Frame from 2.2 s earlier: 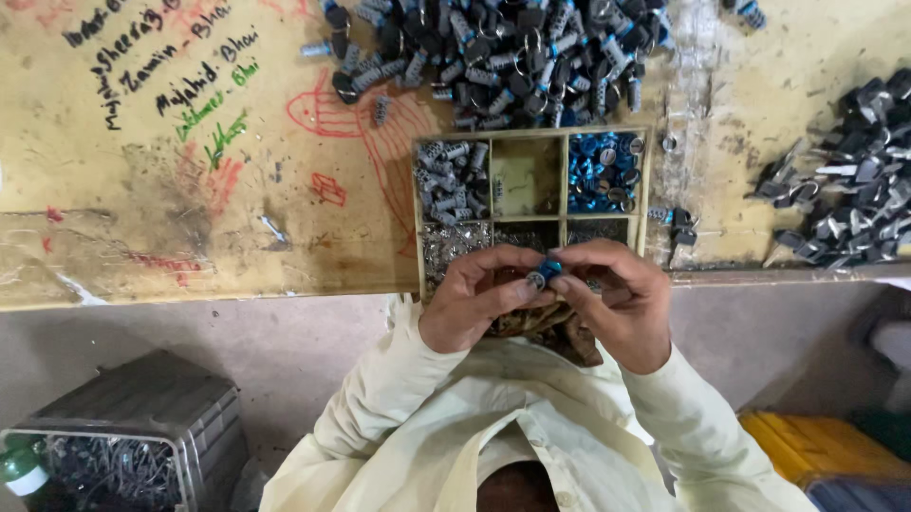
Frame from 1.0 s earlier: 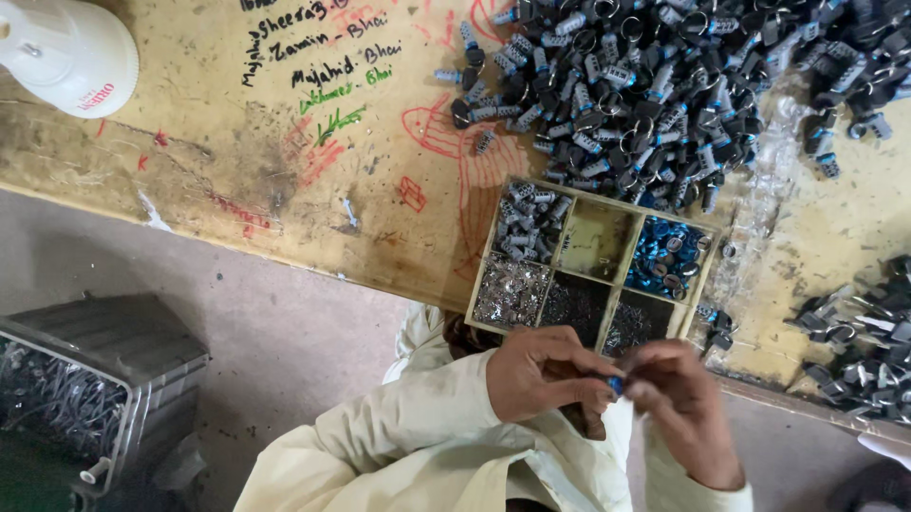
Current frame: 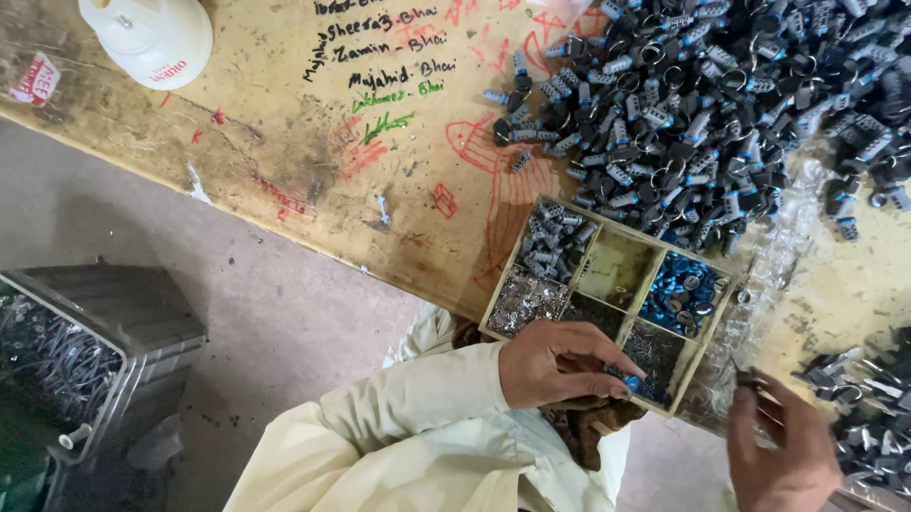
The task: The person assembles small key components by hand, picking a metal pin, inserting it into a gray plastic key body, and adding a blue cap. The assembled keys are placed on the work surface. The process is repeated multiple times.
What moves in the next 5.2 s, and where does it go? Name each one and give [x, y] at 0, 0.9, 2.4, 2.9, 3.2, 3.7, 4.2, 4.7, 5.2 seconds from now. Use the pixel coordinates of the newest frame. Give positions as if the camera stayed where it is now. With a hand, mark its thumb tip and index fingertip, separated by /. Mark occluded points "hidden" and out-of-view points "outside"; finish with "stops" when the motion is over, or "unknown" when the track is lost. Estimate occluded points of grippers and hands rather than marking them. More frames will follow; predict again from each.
black-headed keys on a ring with a lock cylinder: [750, 381] [672, 393] hidden hidden hidden hidden hidden hidden hidden
small metal pin: hidden hidden hidden hidden hidden [561, 342] [599, 336] [613, 358] [617, 357]
left hand: [614, 398]/[629, 376] [616, 370]/[628, 360] [535, 341]/[529, 333] [536, 345]/[533, 335] [536, 339]/[530, 328] [548, 340]/[551, 336] [583, 340]/[592, 309] [603, 353]/[613, 344] [604, 358]/[611, 345]
right hand: [747, 397]/[770, 380] [689, 398]/[696, 374] [589, 363]/[593, 346] [581, 371]/[578, 352] [577, 365]/[575, 346] [591, 355]/[597, 345] [613, 365]/[618, 357] [623, 369]/[624, 365] [621, 369]/[636, 361]

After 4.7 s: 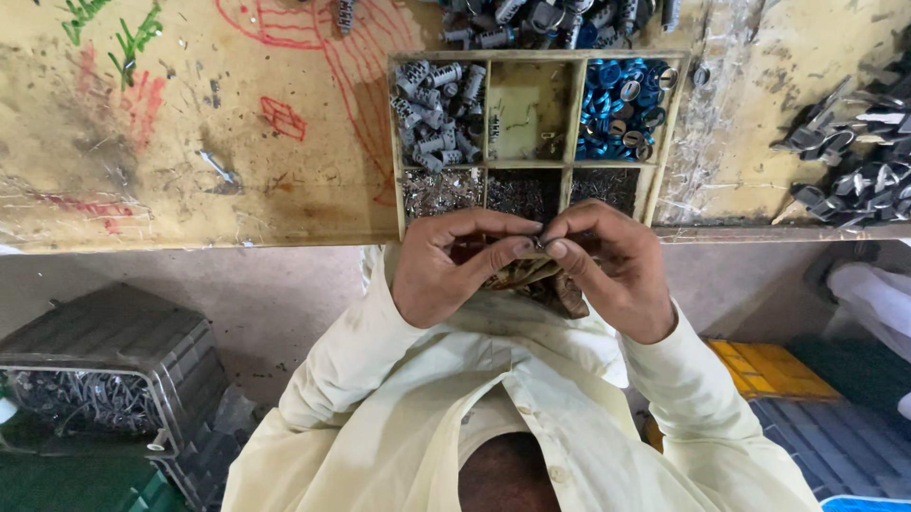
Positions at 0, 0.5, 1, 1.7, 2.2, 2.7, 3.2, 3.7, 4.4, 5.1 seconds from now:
small metal pin: [537, 242] [541, 238] [544, 234] [531, 230] [553, 247] [505, 230] [535, 253] [525, 235] [560, 220] [533, 214]
left hand: [518, 246]/[529, 227] [522, 252]/[527, 229] [529, 249]/[531, 228] [522, 237]/[517, 218] [535, 278]/[523, 259] [483, 247]/[501, 226] [517, 281]/[530, 250] [509, 257]/[522, 241] [541, 224]/[552, 226] [518, 218]/[531, 222]
right hand: [554, 246]/[554, 240] [553, 246]/[567, 229] [551, 246]/[564, 228] [549, 241]/[561, 224] [560, 239]/[562, 233] [569, 235]/[561, 224] [589, 233]/[597, 222] [562, 228]/[567, 220] [565, 232]/[587, 229] [543, 227]/[557, 228]

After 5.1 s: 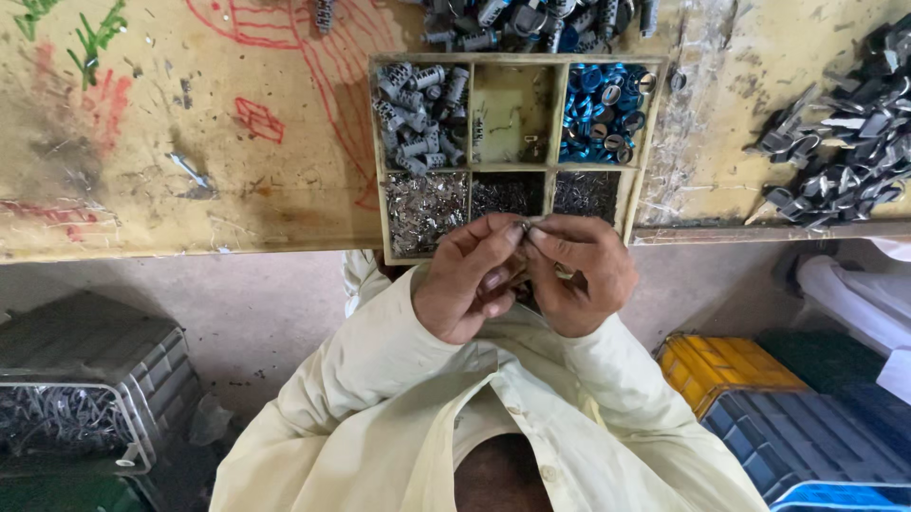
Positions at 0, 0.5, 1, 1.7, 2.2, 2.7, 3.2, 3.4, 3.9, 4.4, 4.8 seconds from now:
small metal pin: [524, 226] [432, 254] [418, 222] [529, 263] hidden hidden hidden hidden hidden hidden hidden
gray plastic lock cylinder: hidden hidden hidden [554, 269] [536, 271] [532, 266] [524, 268] [532, 270] [526, 268] [525, 251] [575, 274]
left hand: [509, 230]/[521, 234] [431, 262]/[440, 251] [413, 233]/[408, 218] [519, 277]/[512, 264] [507, 281]/[499, 263] [501, 276]/[501, 263] [504, 277]/[494, 266] [502, 282]/[494, 269] [498, 282]/[495, 264] [504, 267]/[489, 253] [536, 302]/[558, 245]
right hand: [535, 239]/[550, 241] [454, 261]/[444, 230] [458, 88]/[458, 69] [548, 272]/[556, 248] [536, 265]/[542, 253] [531, 266]/[542, 256] [525, 269]/[531, 265] [528, 269]/[542, 248] [527, 264]/[534, 251] [531, 262]/[533, 245] [538, 285]/[557, 284]

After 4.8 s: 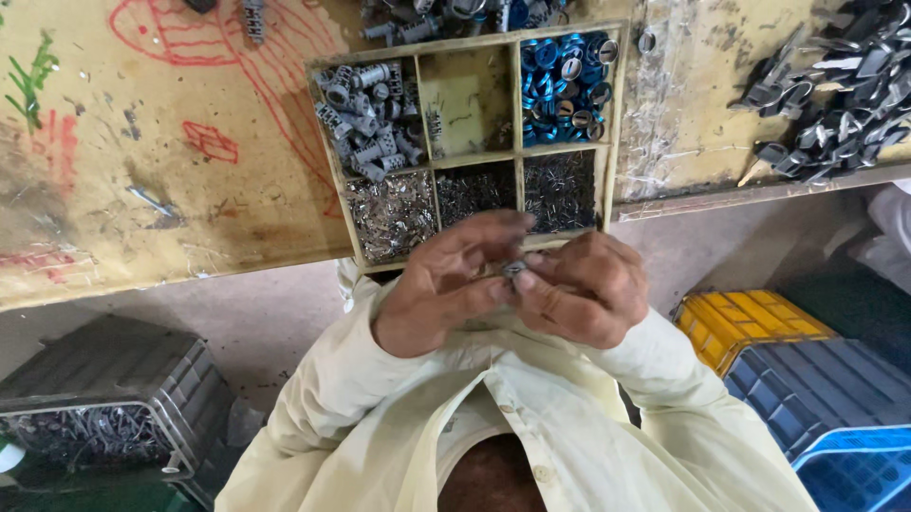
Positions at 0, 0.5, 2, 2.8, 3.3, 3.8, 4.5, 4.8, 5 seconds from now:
gray plastic lock cylinder: [514, 272] [519, 256] [514, 267] [482, 317] [630, 115] stops
blue metal cap: hidden [578, 170] [514, 271] [509, 312] [574, 222] [641, 130] stops
black-headed keys on a ring: hidden hidden [793, 108] [530, 308] [640, 154] stops
left hand: [500, 295]/[517, 232] [504, 278]/[519, 241] [505, 284]/[514, 252] [493, 332]/[489, 272] [402, 242]/[396, 232] [407, 266]/[391, 247] [408, 256]/[403, 241] [402, 255]/[398, 239] [394, 245]/[391, 229]
right hand: [504, 275]/[516, 275] [577, 170]/[589, 161] [763, 131]/[782, 114] [526, 320]/[517, 296] [594, 155]/[596, 151] [481, 239]/[478, 223] [478, 244]/[481, 231] [480, 246]/[483, 234] [487, 247]/[490, 234]

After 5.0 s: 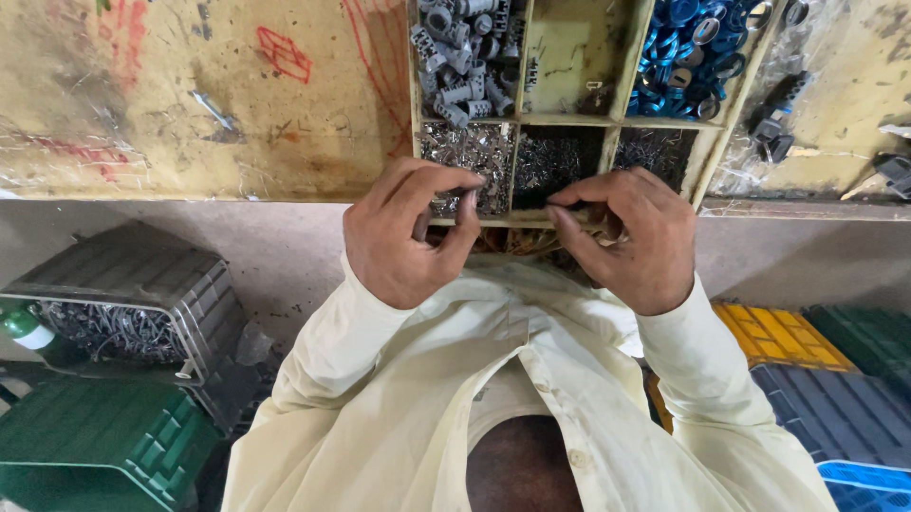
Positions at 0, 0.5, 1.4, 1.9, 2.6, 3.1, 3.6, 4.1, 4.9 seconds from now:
small metal pin: [478, 185] [573, 218] [558, 224] [586, 233] [615, 227] [581, 222] [459, 217] [472, 195] [558, 223]
left hand: [468, 195]/[470, 176] [555, 228]/[561, 207] [546, 237]/[552, 218] [569, 245]/[577, 225] [593, 233]/[613, 228] [567, 230]/[579, 220] [449, 227]/[456, 213] [465, 206]/[464, 185] [547, 237]/[531, 222]
right hand: [559, 214]/[568, 200] [601, 221]/[593, 219] [602, 207]/[626, 198] [636, 183]/[651, 172] [632, 233]/[655, 234] [584, 236]/[608, 241] [496, 225]/[489, 187] [515, 144]/[500, 106] [585, 227]/[589, 202]

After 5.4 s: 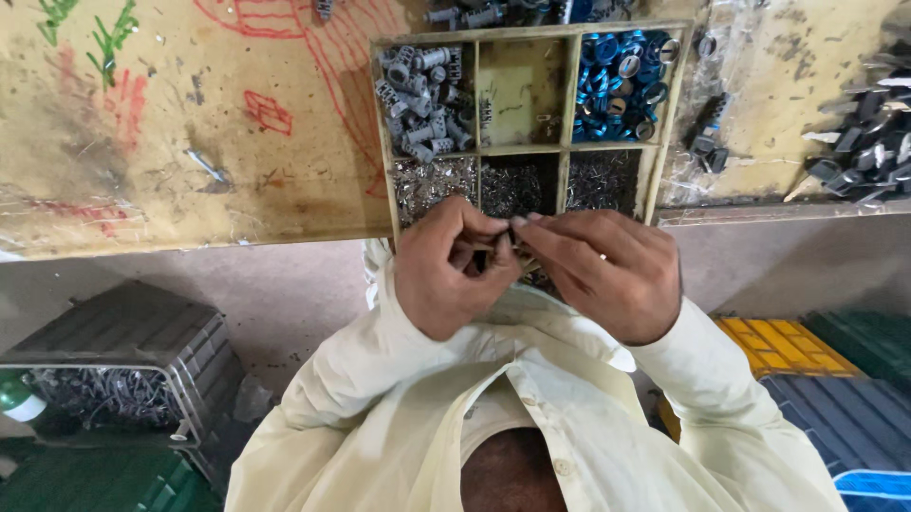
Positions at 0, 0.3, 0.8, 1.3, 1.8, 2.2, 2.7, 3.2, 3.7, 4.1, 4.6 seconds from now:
gray plastic lock cylinder: [719, 108] [719, 108] [719, 108] [719, 108] [719, 108] [719, 108] [719, 108] [636, 168] [527, 179] [510, 237] hidden
blue metal cap: [713, 127] [713, 127] [713, 127] [713, 127] [713, 127] [713, 127] [713, 127] [641, 189] [525, 195] [515, 251] hidden
black-headed keys on a ring: [709, 151] [709, 151] [709, 151] [709, 151] [709, 151] [709, 151] [709, 151] [667, 228] [534, 224] [531, 273] hidden
gray plastic lock cylinder: [514, 232] [530, 279] [539, 252] [550, 246] [541, 252] [537, 252] [565, 270] [554, 260] [521, 259] [506, 298] hidden
blue metal cap: hidden hidden hidden hidden [561, 237] [545, 253] [580, 274] [572, 264] [532, 253] [525, 297] hidden
left hand: [511, 249]/[492, 230] [508, 302]/[526, 262] [529, 280]/[543, 246] [539, 266]/[553, 234] [528, 267]/[554, 241] [530, 263]/[539, 223] [563, 292]/[577, 254] [556, 277]/[573, 247] [511, 258]/[527, 247] [487, 321]/[486, 286] [438, 236]/[431, 228]
right hand: [542, 244]/[533, 223] [517, 286]/[544, 285] [642, 112]/[656, 107] [646, 106]/[668, 105] [564, 254]/[582, 222] [567, 259]/[555, 246] [667, 201]/[679, 184] [671, 256]/[705, 218] [549, 255]/[563, 227] [548, 296]/[551, 258] [508, 226]/[506, 208]

